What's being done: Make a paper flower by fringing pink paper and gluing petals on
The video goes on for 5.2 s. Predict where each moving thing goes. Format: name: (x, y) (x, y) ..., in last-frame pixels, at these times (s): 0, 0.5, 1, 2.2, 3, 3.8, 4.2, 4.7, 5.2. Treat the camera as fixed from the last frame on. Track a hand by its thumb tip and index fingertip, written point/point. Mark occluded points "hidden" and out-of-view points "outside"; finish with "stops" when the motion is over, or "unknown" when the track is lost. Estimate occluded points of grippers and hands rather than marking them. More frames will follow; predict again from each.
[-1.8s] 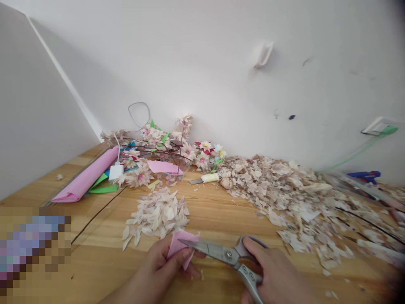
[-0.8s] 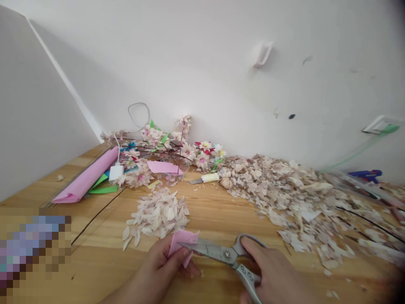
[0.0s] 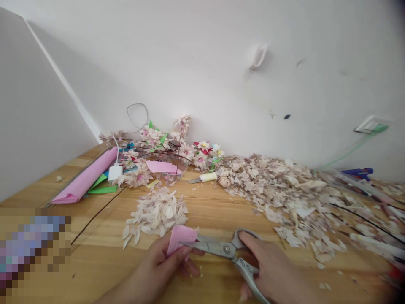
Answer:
left hand: (193, 245)/(201, 247) (197, 246)/(202, 246) (197, 248)/(201, 249) (196, 249)/(201, 250) (194, 249)/(198, 250) (193, 248)/(199, 249) (190, 244)/(195, 248) (191, 245)/(193, 254) (191, 245)/(195, 252)
right hand: (237, 286)/(242, 256) (234, 287)/(241, 261) (235, 283)/(244, 260) (234, 279)/(241, 259) (231, 290)/(236, 259) (233, 293)/(239, 260) (230, 294)/(235, 258) (230, 296)/(236, 260) (230, 291)/(237, 262)

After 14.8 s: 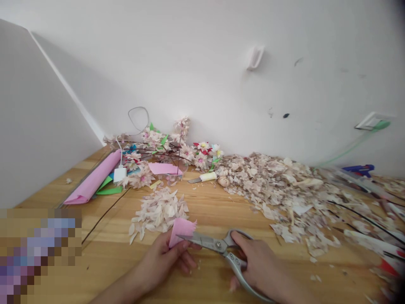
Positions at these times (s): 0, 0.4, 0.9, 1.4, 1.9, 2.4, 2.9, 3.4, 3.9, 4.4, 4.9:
right hand: (227, 285)/(233, 254) (226, 284)/(233, 256) (228, 281)/(235, 255) stops

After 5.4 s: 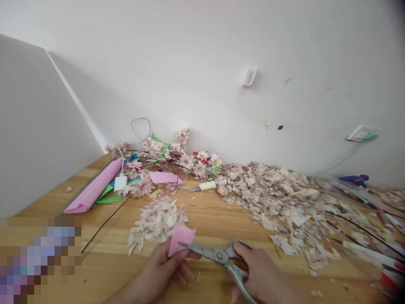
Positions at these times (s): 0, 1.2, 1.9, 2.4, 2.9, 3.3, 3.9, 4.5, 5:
right hand: (228, 293)/(233, 266) (237, 299)/(234, 267) (234, 289)/(235, 268) (232, 302)/(234, 265) (228, 291)/(235, 267) (229, 288)/(236, 267) (233, 302)/(236, 265) (229, 287)/(235, 267) (231, 286)/(239, 268)

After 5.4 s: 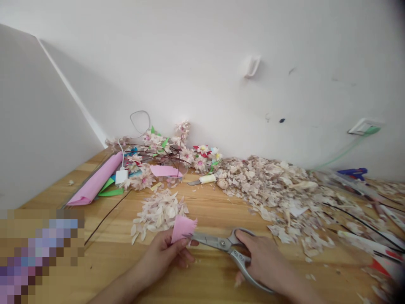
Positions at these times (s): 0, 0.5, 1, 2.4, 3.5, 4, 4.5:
right hand: (234, 281)/(238, 252) (230, 288)/(234, 255) (230, 275)/(238, 255) (232, 273)/(238, 255) (230, 272)/(235, 254) (232, 270)/(238, 253) (234, 288)/(235, 251)

